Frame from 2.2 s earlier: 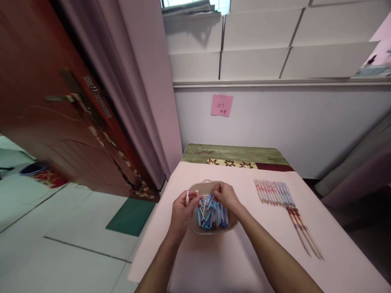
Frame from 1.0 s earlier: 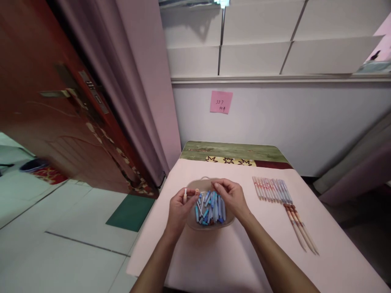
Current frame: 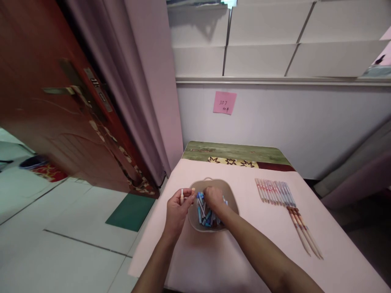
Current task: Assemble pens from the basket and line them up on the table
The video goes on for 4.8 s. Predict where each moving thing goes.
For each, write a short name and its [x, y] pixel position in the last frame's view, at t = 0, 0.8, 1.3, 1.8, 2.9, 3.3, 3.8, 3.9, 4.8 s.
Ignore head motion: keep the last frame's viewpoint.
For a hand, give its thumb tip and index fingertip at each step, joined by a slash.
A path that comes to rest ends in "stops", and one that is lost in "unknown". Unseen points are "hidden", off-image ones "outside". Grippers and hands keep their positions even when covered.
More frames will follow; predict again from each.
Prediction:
peach pen with brown cap: [190, 192] [192, 191] [200, 195] [202, 198] [201, 188] [205, 188] [192, 181] [195, 184] [216, 197]
left hand: [196, 194]/[193, 192] [199, 195]/[197, 193] [207, 199]/[206, 197] [209, 204]/[208, 200] [206, 189]/[203, 187] [208, 190]/[205, 189] [192, 180]/[191, 177] [195, 183]/[195, 179] [207, 195]/[205, 197]
right hand: [208, 193]/[207, 195] [206, 185]/[206, 185] [207, 195]/[210, 193] [209, 201]/[211, 197] [199, 205]/[200, 200] [199, 201]/[198, 197] [212, 200]/[209, 198] [218, 196]/[216, 193] [227, 199]/[224, 197]

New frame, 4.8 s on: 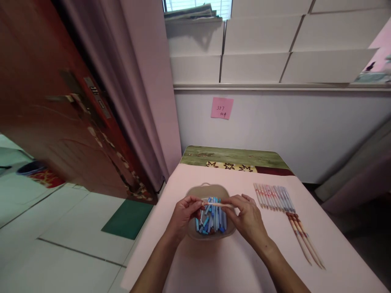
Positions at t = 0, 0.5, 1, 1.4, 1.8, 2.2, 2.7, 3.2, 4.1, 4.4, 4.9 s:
peach pen with brown cap: [213, 204] [208, 204] [209, 204] [209, 203] [210, 203] [209, 205] [209, 204] [209, 204] [211, 207] [218, 216] [257, 207]
left hand: [203, 202]/[202, 204] [204, 198]/[203, 199] [206, 199]/[206, 201] [209, 200]/[208, 201] [211, 203]/[209, 200] [209, 202]/[207, 199] [207, 200]/[206, 196] [207, 201]/[206, 196] [214, 206]/[210, 199] [221, 213]/[216, 207] [190, 218]/[186, 213]
right hand: [224, 206]/[220, 204] [219, 212]/[217, 210] [222, 210]/[220, 210] [221, 209]/[220, 209] [222, 209]/[219, 210] [217, 213]/[218, 206] [219, 212]/[219, 209] [218, 212]/[220, 210] [218, 221]/[218, 229] [223, 231]/[224, 234] [258, 218]/[252, 213]

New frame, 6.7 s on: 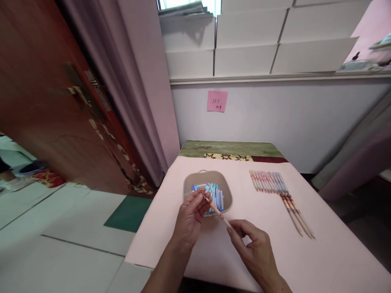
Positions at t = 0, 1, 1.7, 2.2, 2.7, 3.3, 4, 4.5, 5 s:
peach pen with brown cap: [219, 213] [227, 214] [288, 208] [289, 209] [288, 210] [291, 211] [293, 211] [298, 211] [284, 199]
left hand: [203, 195]/[203, 190] [227, 201]/[220, 190] [222, 244]/[218, 242] [224, 247]/[221, 245] [283, 255]/[287, 240] [303, 235]/[295, 218] [309, 237]/[295, 215] [313, 243]/[296, 218] [222, 216]/[224, 219]
right hand: [230, 230]/[228, 230] [235, 229]/[233, 227] [295, 217]/[292, 219] [302, 214]/[301, 214] [292, 193]/[284, 189] [293, 191]/[285, 191] [295, 192]/[286, 192] [308, 205]/[305, 207] [269, 200]/[267, 199]

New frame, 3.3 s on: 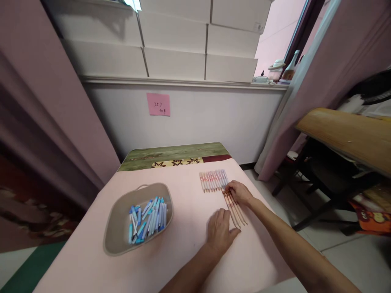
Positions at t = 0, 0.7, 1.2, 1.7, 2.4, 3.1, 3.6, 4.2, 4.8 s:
peach pen with brown cap: [231, 209] [231, 210] [232, 211] [209, 212] stops
turquoise pen section: hidden hidden hidden hidden hidden hidden hidden [125, 197] [117, 195]
left hand: [238, 232]/[232, 217] [242, 232]/[232, 214] [244, 237]/[233, 216] [143, 254]/[149, 256] [112, 209]/[116, 207] [145, 219]/[147, 214] unknown
right hand: [232, 189]/[227, 191] [234, 190]/[228, 191] [242, 200]/[241, 202] [203, 210]/[205, 207] [166, 203]/[172, 199] [155, 216]/[156, 215] [156, 219]/[156, 220] [133, 207]/[131, 220] [131, 207]/[134, 216]

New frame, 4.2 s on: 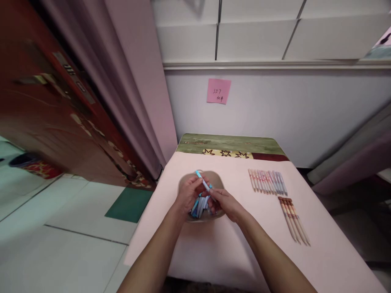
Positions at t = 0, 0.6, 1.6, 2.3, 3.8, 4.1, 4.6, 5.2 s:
turquoise pen section: [200, 177] [196, 174] [194, 184] hidden hidden hidden hidden hidden
pale blue pen barrel: [207, 187] [204, 184] [215, 187] hidden hidden hidden hidden hidden
left hand: [204, 179]/[204, 176] [203, 176]/[200, 178] [194, 187]/[193, 183] [190, 193]/[192, 190] unknown
right hand: [210, 188]/[204, 196] [207, 187]/[206, 194] [220, 188]/[220, 188] [215, 188]/[216, 185] [210, 189]/[209, 188] [213, 189]/[210, 189] [199, 200]/[193, 198] [214, 201]/[211, 198]

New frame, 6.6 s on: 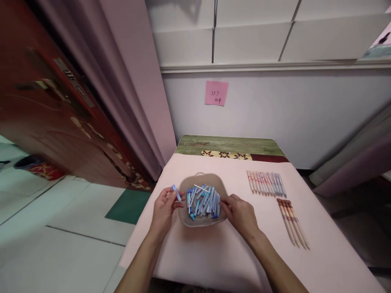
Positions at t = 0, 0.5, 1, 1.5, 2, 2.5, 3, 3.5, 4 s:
beige plastic basket: [203, 200] [202, 201] [206, 215] [210, 219] stops
light blue pen section: [177, 193] [168, 196] [175, 215] [189, 201] [182, 197] [183, 196] stops
left hand: [177, 191]/[178, 191] [168, 195]/[169, 193] [176, 215]/[178, 211] [192, 202]/[191, 198] [183, 197]/[185, 195] stops
right hand: [222, 202]/[221, 203] [201, 213]/[203, 214] [203, 248]/[203, 249] [207, 213]/[206, 213] [210, 212]/[211, 210] [209, 205]/[208, 206] [209, 208]/[203, 202] [202, 220]/[194, 219] [196, 222]/[194, 220]

